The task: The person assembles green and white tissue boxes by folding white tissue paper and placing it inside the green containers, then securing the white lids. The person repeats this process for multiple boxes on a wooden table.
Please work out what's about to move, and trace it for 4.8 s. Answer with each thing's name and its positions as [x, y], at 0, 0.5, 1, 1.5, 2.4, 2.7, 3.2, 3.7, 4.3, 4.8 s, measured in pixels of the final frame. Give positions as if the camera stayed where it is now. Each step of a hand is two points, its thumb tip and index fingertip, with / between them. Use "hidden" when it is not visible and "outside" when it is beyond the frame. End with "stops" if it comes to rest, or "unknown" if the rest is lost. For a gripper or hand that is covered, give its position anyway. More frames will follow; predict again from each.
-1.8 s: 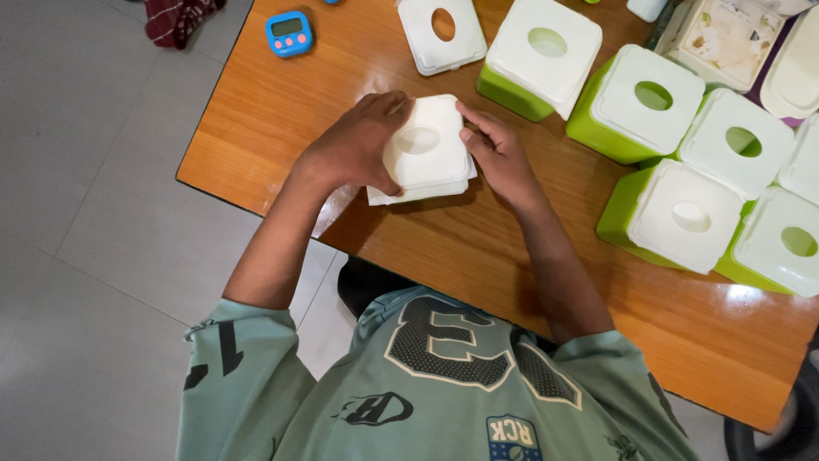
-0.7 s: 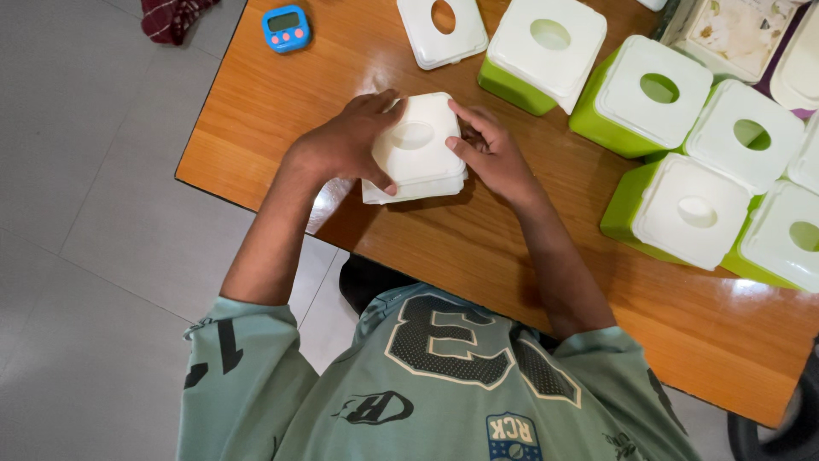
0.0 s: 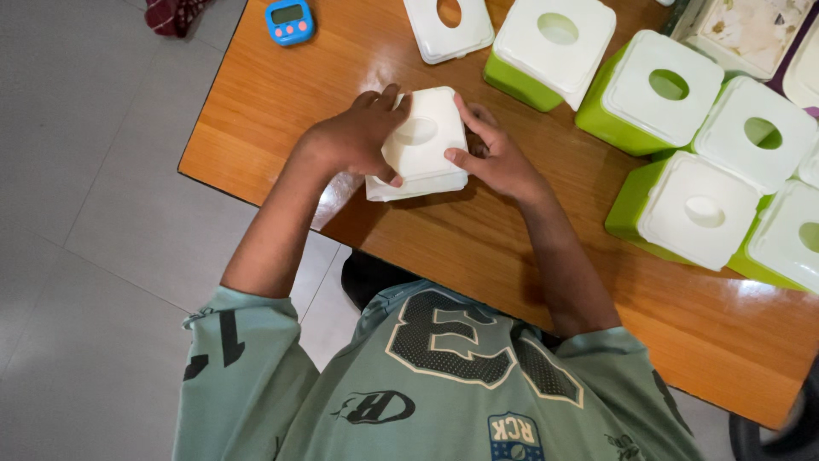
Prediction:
green plastic box: [420, 184] [424, 188] [429, 187] [426, 187] [425, 186] [426, 184] [423, 162] [414, 161] stops
white lid with oval hole: [420, 133] [420, 136] [422, 136] [422, 136] [421, 132] [416, 116] [359, 123] [380, 102] [393, 129] [408, 129]
white tissue paper: [416, 186] [417, 188] [420, 189] [418, 189] [417, 182] [417, 182] [417, 182] [417, 182] [447, 142] [441, 138]
left hand: [390, 189]/[404, 97] [386, 188]/[403, 95] [389, 193]/[404, 98] [389, 197]/[405, 101] [390, 191]/[407, 92] [396, 177]/[400, 68] [396, 170]/[322, 108] [400, 157]/[336, 75] [427, 176]/[354, 114] [445, 166]/[371, 124]
right hand: [446, 154]/[455, 97] [435, 205]/[464, 93] [431, 198]/[465, 89] [431, 198]/[457, 96] [430, 196]/[466, 100] [429, 193]/[465, 106] [426, 201]/[465, 107] [467, 103]/[489, 68] [459, 100]/[461, 103] [462, 97]/[457, 103]

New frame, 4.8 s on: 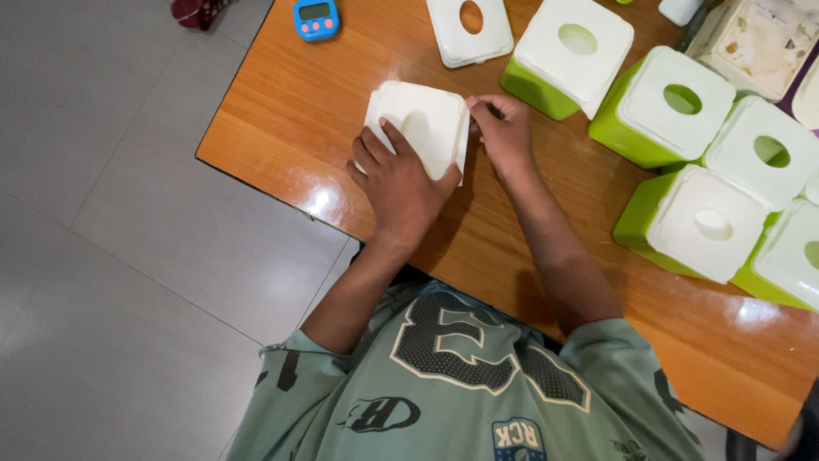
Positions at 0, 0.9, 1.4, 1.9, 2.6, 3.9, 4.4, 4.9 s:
green plastic box: [420, 160] [420, 160] [423, 161] [423, 148] [427, 146] [420, 148] [409, 142] [407, 138]
white lid with oval hole: [416, 131] [415, 134] [417, 135] [409, 109] [410, 106] [409, 111] [403, 116] [406, 122]
white tissue paper: [448, 141] [445, 140] [419, 132] [409, 107] [411, 104] [410, 109] [401, 112] [405, 117]
left hand: [451, 170]/[379, 124] [453, 171]/[394, 122] [455, 189]/[401, 119] [394, 180]/[399, 92] [396, 172]/[401, 87] [409, 154]/[406, 91] [375, 121]/[327, 92] [377, 120]/[334, 89]
right hand: [471, 101]/[465, 108] [470, 106]/[467, 113] [452, 109]/[446, 92] [430, 165]/[466, 80] [420, 161]/[465, 82] [443, 121]/[441, 96] [440, 125]/[439, 86] [458, 117]/[452, 93]

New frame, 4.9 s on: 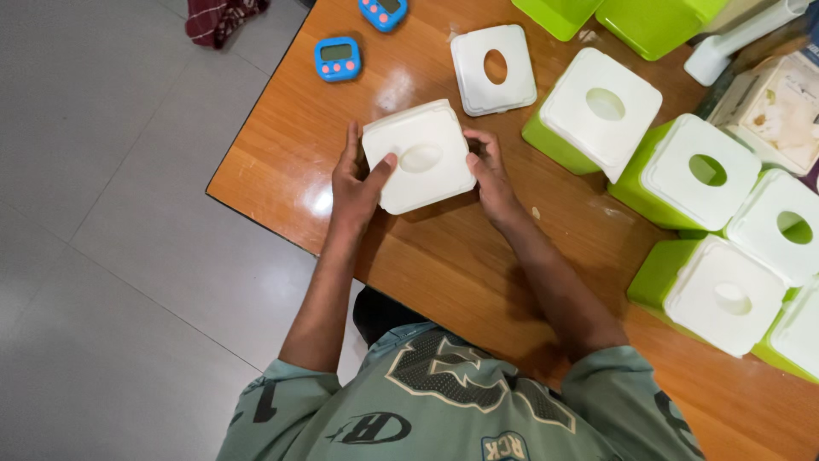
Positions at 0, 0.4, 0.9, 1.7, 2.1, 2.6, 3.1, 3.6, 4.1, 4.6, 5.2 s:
green plastic box: [420, 179] [425, 173] [436, 166] [450, 163] [468, 160] [472, 165] [475, 158] [477, 119] [486, 100] [472, 103] [493, 184]
white lid with oval hole: [418, 159] [423, 148] [435, 140] [458, 138] [474, 145] [479, 149] [487, 132] [489, 81] [497, 58] [487, 58] [507, 161]
white tissue paper: [418, 156] [423, 146] [436, 138] [459, 134] [475, 142] [480, 146] [487, 129] [490, 78] [498, 55] [490, 56] [511, 160]
stack of white lids: [494, 69] [494, 69] [494, 69] [494, 69] [506, 61] [455, 62] [401, 125] [392, 117] stops
left hand: [391, 157]/[353, 126] [392, 135]/[366, 105] [416, 153]/[414, 127] [437, 161]/[442, 128] [457, 64]/[479, 45] [433, 98]/[453, 62] [425, 158]/[410, 115] [461, 133]/[474, 88] [480, 96]/[500, 59] [466, 99]/[500, 58] [498, 197]/[535, 160]
right hand: [468, 156]/[464, 133] [469, 150]/[458, 119] [482, 155]/[480, 119] [465, 181]/[479, 143] [479, 190]/[498, 151] [483, 192]/[502, 155] [478, 176]/[505, 139] [483, 126]/[502, 95] [509, 126]/[529, 92] [524, 132]/[548, 93] [567, 209]/[577, 148]

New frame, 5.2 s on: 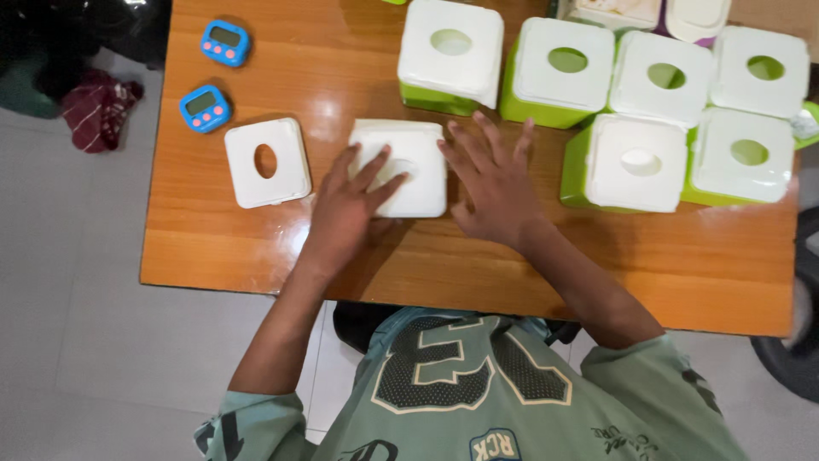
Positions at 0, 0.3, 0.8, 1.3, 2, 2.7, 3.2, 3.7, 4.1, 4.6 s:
green plastic box: [399, 195] [472, 195] [511, 175] [505, 191] stops
white lid with oval hole: [398, 172] [477, 174] [523, 148] [516, 176] stops
white tissue paper: [401, 169] [479, 171] [524, 145] [518, 175] stops
white lid with oval hole: [450, 46] [450, 46] [450, 46] [450, 46] [450, 46] [450, 46] [450, 46] [445, 65] [442, 73] [395, 39]
white tissue paper: [450, 42] [450, 42] [450, 42] [450, 42] [450, 42] [450, 42] [450, 42] [450, 42] [450, 42] [448, 87]
left hand: [393, 221]/[407, 174] [479, 224]/[489, 176] [520, 193]/[534, 144] [663, 308]/[662, 252] outside/[700, 446] [650, 410]/[673, 381] [471, 140]/[476, 113] [451, 122]/[452, 66] [440, 130]/[434, 85] [408, 94]/[375, 65]
right hand: [461, 203]/[442, 145] [512, 213]/[512, 143] [531, 212]/[563, 127] [649, 225]/[616, 100] [623, 197]/[587, 107] [593, 192]/[565, 105] [505, 141]/[524, 66] [471, 121]/[477, 58] [465, 124]/[466, 53] [461, 115]/[476, 33]

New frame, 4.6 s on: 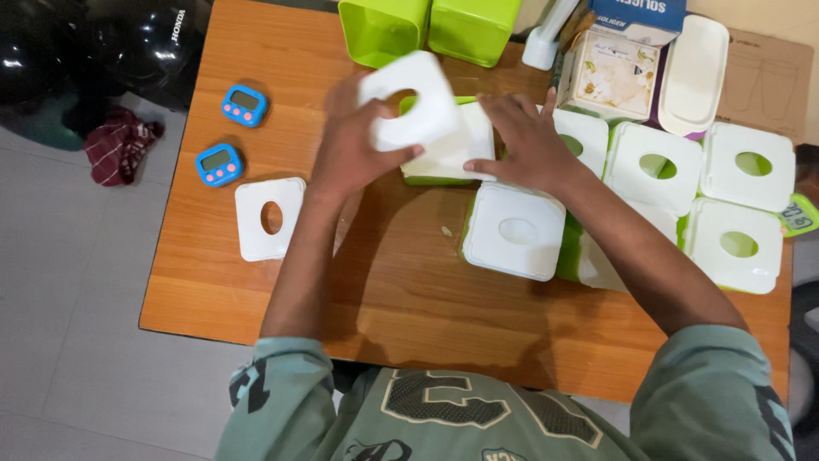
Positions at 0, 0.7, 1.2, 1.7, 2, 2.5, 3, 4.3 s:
white lid with oval hole: [407, 102] [362, 152] [347, 158] stops
white tissue paper: [454, 143] [454, 144] [448, 137] [445, 135] [446, 130] [443, 133] [453, 131] [447, 127]
left hand: [416, 150]/[387, 123] [390, 177]/[346, 154] [415, 120]/[394, 88] [420, 111]/[410, 85] [421, 94]/[416, 68] [414, 104]/[414, 82] [419, 113]/[414, 87] [414, 130]/[403, 112]
right hand: [465, 171]/[482, 98] [473, 126]/[485, 96] [476, 105]/[478, 86] [476, 103]/[478, 84] [478, 104]/[481, 83] [474, 113]/[475, 92] [467, 134]/[474, 90] [461, 104]/[465, 57]

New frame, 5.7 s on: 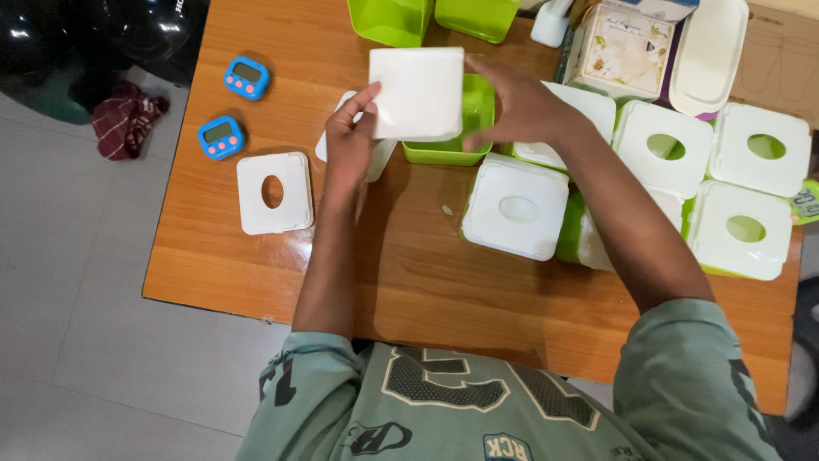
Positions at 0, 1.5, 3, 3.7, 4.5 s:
white tissue paper: [416, 93] [433, 94] [447, 111] stops
left hand: [374, 102]/[379, 82] [411, 122]/[399, 91] [416, 127]/[410, 102] [410, 125]/[405, 106] [388, 189]/[350, 118]
right hand: [468, 149]/[472, 58] [478, 169]/[472, 47] [476, 97]/[479, 68] [474, 103]/[479, 72] [479, 99]/[488, 62]

